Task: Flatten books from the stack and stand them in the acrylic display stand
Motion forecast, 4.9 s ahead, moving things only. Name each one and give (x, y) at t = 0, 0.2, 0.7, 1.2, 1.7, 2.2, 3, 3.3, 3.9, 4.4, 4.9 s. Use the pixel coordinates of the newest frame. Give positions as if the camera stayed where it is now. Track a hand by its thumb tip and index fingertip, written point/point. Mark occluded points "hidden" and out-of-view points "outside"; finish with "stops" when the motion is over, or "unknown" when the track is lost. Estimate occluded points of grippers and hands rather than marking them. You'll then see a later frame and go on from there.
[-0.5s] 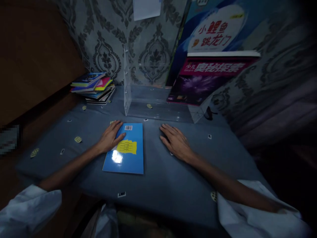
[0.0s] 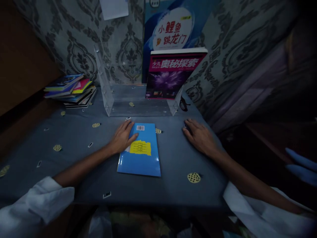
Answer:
blue paperback book with yellow heart cover: (140, 148) (147, 148) (148, 148) (147, 148) (147, 146) (146, 143) (146, 145) (145, 146) (147, 144) (149, 139) (150, 140)
left hand: (137, 134)/(134, 123) (143, 132)/(140, 122) (143, 134)/(144, 126) (159, 134)/(163, 126) (151, 131)/(154, 127) (136, 135)/(139, 128) (157, 178)/(168, 166) (157, 178)/(168, 168) (159, 174)/(170, 163) (150, 148)/(154, 139) (136, 130)/(138, 121)
right hand: (182, 129)/(182, 122) (185, 130)/(184, 125) (162, 135)/(157, 126) (165, 133)/(162, 120) (160, 133)/(157, 123) (159, 132)/(156, 123) (158, 132)/(155, 124) (158, 131)/(153, 125) (160, 133)/(154, 127) (160, 134)/(155, 128) (158, 129)/(154, 122)

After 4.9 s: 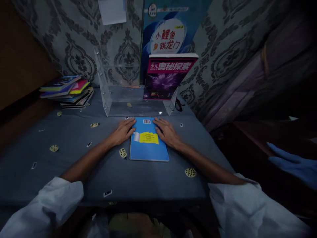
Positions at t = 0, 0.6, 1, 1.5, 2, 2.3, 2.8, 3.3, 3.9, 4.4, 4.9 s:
left hand: (135, 129)/(137, 121) (135, 154)/(139, 143) (148, 161)/(154, 149) (155, 160)/(158, 147) (152, 140)/(155, 136) (146, 131)/(145, 121) (142, 128)/(142, 120) (141, 123)/(145, 119) (156, 121)/(162, 119) (157, 127)/(164, 126) (162, 146)/(172, 144)
right hand: (156, 127)/(152, 121) (161, 161)/(155, 145) (161, 161)/(155, 148) (164, 160)/(157, 146) (151, 128)/(147, 122) (158, 127)/(155, 119) (158, 126)/(155, 119) (159, 126)/(157, 118) (161, 126)/(161, 111) (166, 124)/(160, 114) (163, 126)/(156, 119)

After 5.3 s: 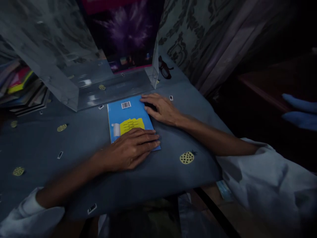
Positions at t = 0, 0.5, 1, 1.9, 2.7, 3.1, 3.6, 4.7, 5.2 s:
blue paperback book with yellow heart cover: (132, 125) (133, 126) (132, 126) (131, 126) (133, 126) (133, 126) (132, 126) (137, 135) (133, 132)
left hand: (150, 150)/(162, 145) (104, 110)/(112, 104) (104, 110)/(113, 105) (104, 111)/(113, 105) (121, 108)/(124, 102) (139, 104)/(142, 97) (119, 111)/(122, 102) (123, 112)/(117, 110) (125, 104)/(115, 103)
right hand: (145, 108)/(138, 101) (123, 118)/(116, 114) (112, 134)/(105, 133) (136, 157)/(123, 148) (150, 152)/(138, 136) (149, 153)/(139, 137) (148, 152)/(137, 137) (154, 165)/(143, 145) (151, 151)/(153, 112)

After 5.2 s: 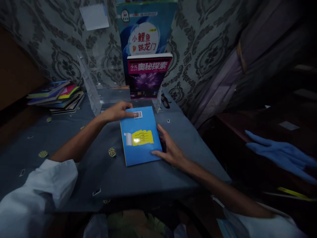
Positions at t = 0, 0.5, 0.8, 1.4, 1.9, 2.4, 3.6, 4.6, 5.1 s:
blue paperback book with yellow heart cover: (141, 136) (148, 127) (146, 136) stops
left hand: (140, 116)/(132, 115) (138, 137)/(142, 137) (146, 156)/(145, 152) (128, 126)/(130, 122) (145, 120)/(149, 119) (151, 122)/(155, 120) (158, 156)/(167, 153) (124, 125)/(132, 122) (126, 125)/(132, 122)

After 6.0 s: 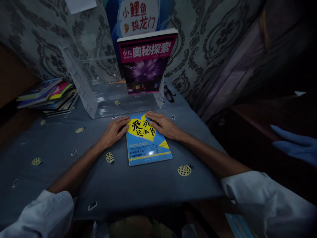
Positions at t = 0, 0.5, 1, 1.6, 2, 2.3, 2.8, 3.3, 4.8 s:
blue paperback book with yellow heart cover: (147, 138) (146, 139) (146, 139) (137, 145) (127, 138) (127, 139) (127, 138) (127, 138) (136, 133)
left hand: (129, 126)/(132, 121) (142, 131)/(145, 122) (139, 132)/(145, 125) (139, 131)/(143, 126) (150, 148)/(146, 131) (148, 145)/(146, 136) (147, 142)/(145, 138) (147, 141)/(144, 137) (131, 139)/(121, 133)
right hand: (149, 122)/(144, 115) (150, 122)/(144, 114) (150, 123)/(145, 115) (154, 126)/(152, 124) (156, 129)/(150, 128) (157, 129)/(151, 127) (159, 128)/(153, 126) (159, 129)/(153, 127) (147, 119)/(141, 115)

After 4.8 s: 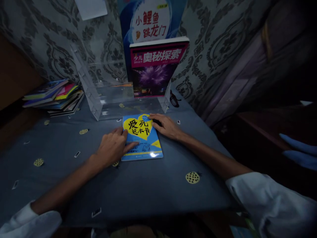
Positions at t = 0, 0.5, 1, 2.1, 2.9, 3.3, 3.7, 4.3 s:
left hand: (136, 142)/(125, 136) (150, 158)/(149, 144) (150, 155)/(150, 146) (143, 125)/(145, 119) (129, 125)/(131, 119) stops
right hand: (152, 123)/(146, 118) (153, 129)/(146, 123) (155, 142)/(149, 131) (157, 155)/(151, 129) (145, 125)/(143, 116) (146, 126)/(144, 115) (146, 130)/(145, 118) (149, 144)/(145, 127)

